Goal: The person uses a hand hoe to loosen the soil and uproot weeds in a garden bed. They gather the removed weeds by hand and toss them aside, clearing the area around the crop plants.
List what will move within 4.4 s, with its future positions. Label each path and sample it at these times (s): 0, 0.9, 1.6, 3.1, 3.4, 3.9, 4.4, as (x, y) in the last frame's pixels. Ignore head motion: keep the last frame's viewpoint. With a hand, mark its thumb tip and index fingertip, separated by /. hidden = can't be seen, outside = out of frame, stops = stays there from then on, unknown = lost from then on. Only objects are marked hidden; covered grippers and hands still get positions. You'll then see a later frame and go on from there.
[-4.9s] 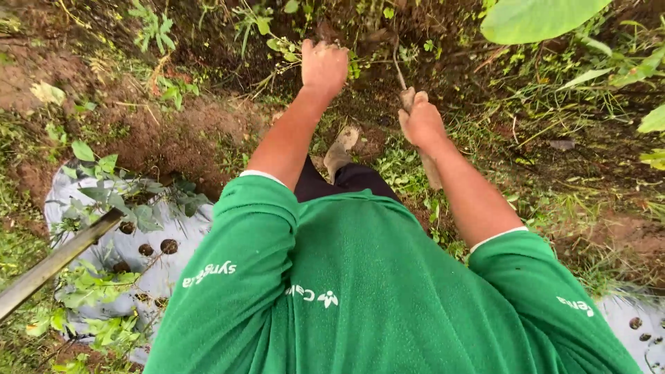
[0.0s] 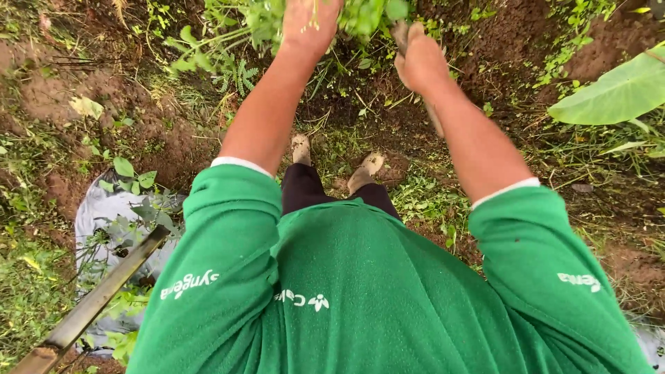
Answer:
curved sickle with wooden handle: (401, 36) (457, 84) (478, 42) (378, 56) (389, 47) (383, 113) (382, 140)
bunch of leafy green weeds: (286, 21) (321, 28) (310, 46) (272, 44) (274, 45) (279, 86) (271, 135)
left hand: (314, 26)/(334, 1) (363, 48)/(381, 2) (349, 42)/(370, 12) (313, 31)/(316, 16) (314, 39)/(319, 11) (321, 100)/(323, 86) (311, 138)/(308, 132)
right hand: (406, 55)/(407, 41) (442, 97)/(453, 97) (449, 63)/(461, 60) (376, 75)/(382, 71) (389, 69)/(391, 61) (380, 128)/(385, 125) (376, 155)/(384, 154)

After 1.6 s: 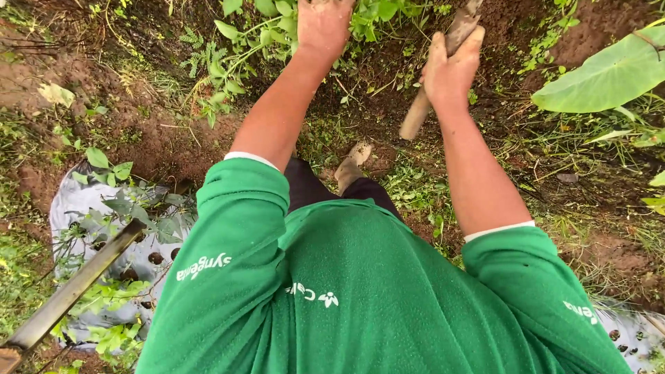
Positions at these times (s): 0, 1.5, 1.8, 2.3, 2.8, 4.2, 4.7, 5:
curved sickle with wooden handle: (462, 25) (359, 42) (369, 32) (365, 103) (365, 132) (352, 133) (291, 75) (267, 63)
bunch of leafy green weeds: (286, 31) (247, 30) (249, 31) (256, 75) (250, 128) (262, 151) (204, 94) (189, 79)
left hand: (328, 27)/outside (291, 16)/outside (292, 24)/outside (300, 90)/(303, 75) (292, 130)/(288, 124) (290, 138)/(292, 132) (241, 82)/(241, 64) (227, 70)/(221, 49)
right hand: (432, 48)/(445, 46) (357, 63)/(363, 58) (370, 55)/(371, 48) (362, 119)/(367, 116) (359, 148)/(368, 146) (347, 149)/(360, 146) (287, 89)/(297, 86) (267, 79)/(273, 78)

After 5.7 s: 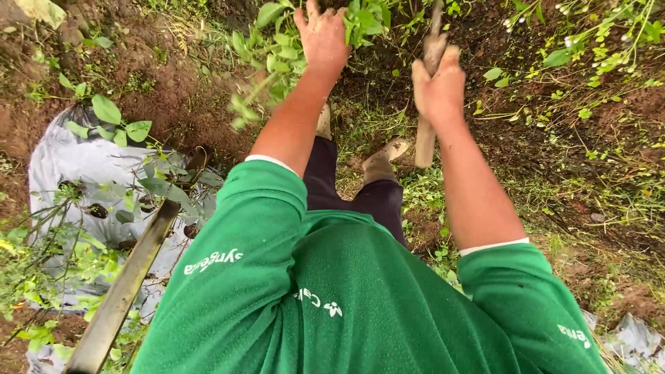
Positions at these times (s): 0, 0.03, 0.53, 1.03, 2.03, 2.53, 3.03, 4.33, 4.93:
curved sickle with wooden handle: (434, 48) (442, 38) (420, 112) (521, 114) (431, 88) (436, 39) outside (478, 55) (445, 136)
bunch of leafy green weeds: (291, 42) (288, 39) (283, 74) (312, 55) outside hidden hidden outside (291, 30)
left hand: (343, 47)/(340, 21) (340, 45)/(342, 20) (328, 87)/(344, 62) (374, 72)/(402, 49) (425, 29)/(465, 4) unknown
right hand: (425, 69)/(431, 65) (427, 59)/(435, 58) (410, 127)/(417, 129) (495, 119)/(505, 128) outside outside outside (466, 70)/(476, 69) (425, 142)/(439, 145)

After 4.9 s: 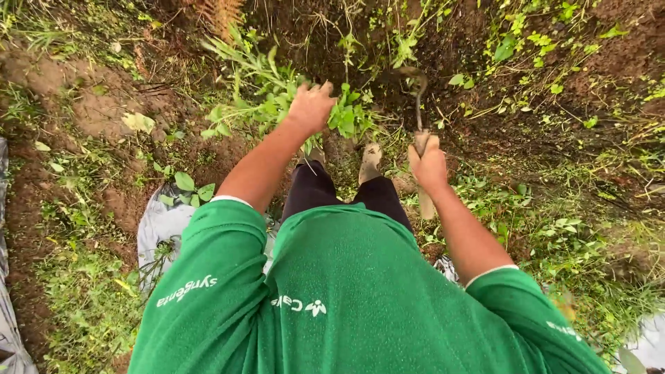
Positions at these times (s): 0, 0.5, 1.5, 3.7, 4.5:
curved sickle with wooden handle: (421, 139) (490, 169) (438, 6) (364, 42) (364, 120)
bunch of leafy green weeds: (286, 96) (368, 49) (313, 4) outside (251, 48)
left hand: (319, 120)/(333, 106) (404, 28)/outside (369, 24)/outside outside (287, 60)/(335, 44)
right hand: (405, 148)/(419, 148) (471, 168)/(484, 171) (432, 23)/(443, 14) (363, 57)/(367, 49) (362, 137)/(368, 138)

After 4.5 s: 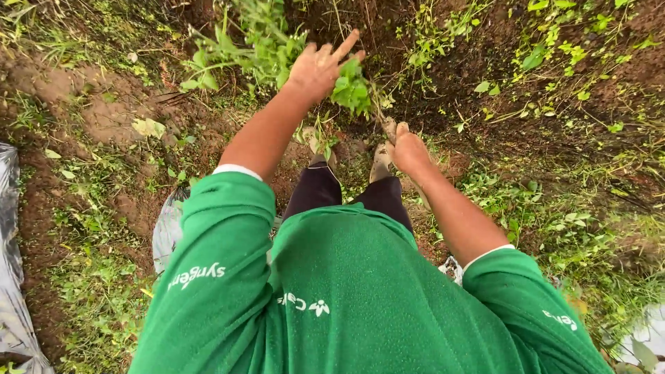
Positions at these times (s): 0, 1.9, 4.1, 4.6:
curved sickle with wooden handle: (390, 127) (421, 55) (570, 60) (558, 19)
bunch of leafy green weeds: (281, 60) outside hidden hidden
left hand: (317, 71)/(365, 54) (332, 11)/outside unknown
right hand: (388, 144)/(393, 145) (417, 69)/(421, 60) (544, 70)/(559, 70) (533, 33)/(549, 33)

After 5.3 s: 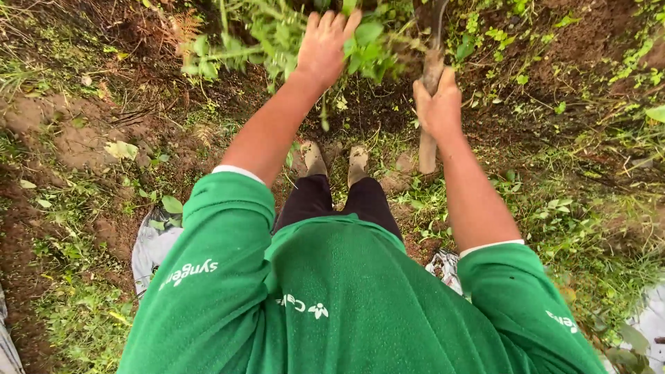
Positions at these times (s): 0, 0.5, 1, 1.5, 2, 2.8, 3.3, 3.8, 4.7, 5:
curved sickle with wooden handle: (433, 65) (423, 164) (437, 158) (469, 145) (456, 85) (457, 134) (505, 139) (507, 63) (514, 175) (531, 172)
bunch of leafy green weeds: (296, 44) (274, 133) (305, 115) (332, 91) (324, 86) (323, 131) (363, 81) (375, 94) (398, 119) (405, 94)
left hand: (334, 61)/(356, 16) (307, 136)/(315, 125) (336, 117)/(347, 92) (375, 72)/(369, 66) (361, 72)/(364, 65) (360, 132)/(373, 110) (401, 73)/(400, 51) unknown
right hand: (421, 90)/(430, 91) (404, 172)/(419, 171) (422, 163)/(431, 166) (452, 155)/(463, 157) (440, 97)/(453, 92) (446, 145)/(456, 144) (487, 146)/(499, 148) (494, 81)/(502, 78) (496, 181)/(506, 184) (511, 178)/(522, 182)

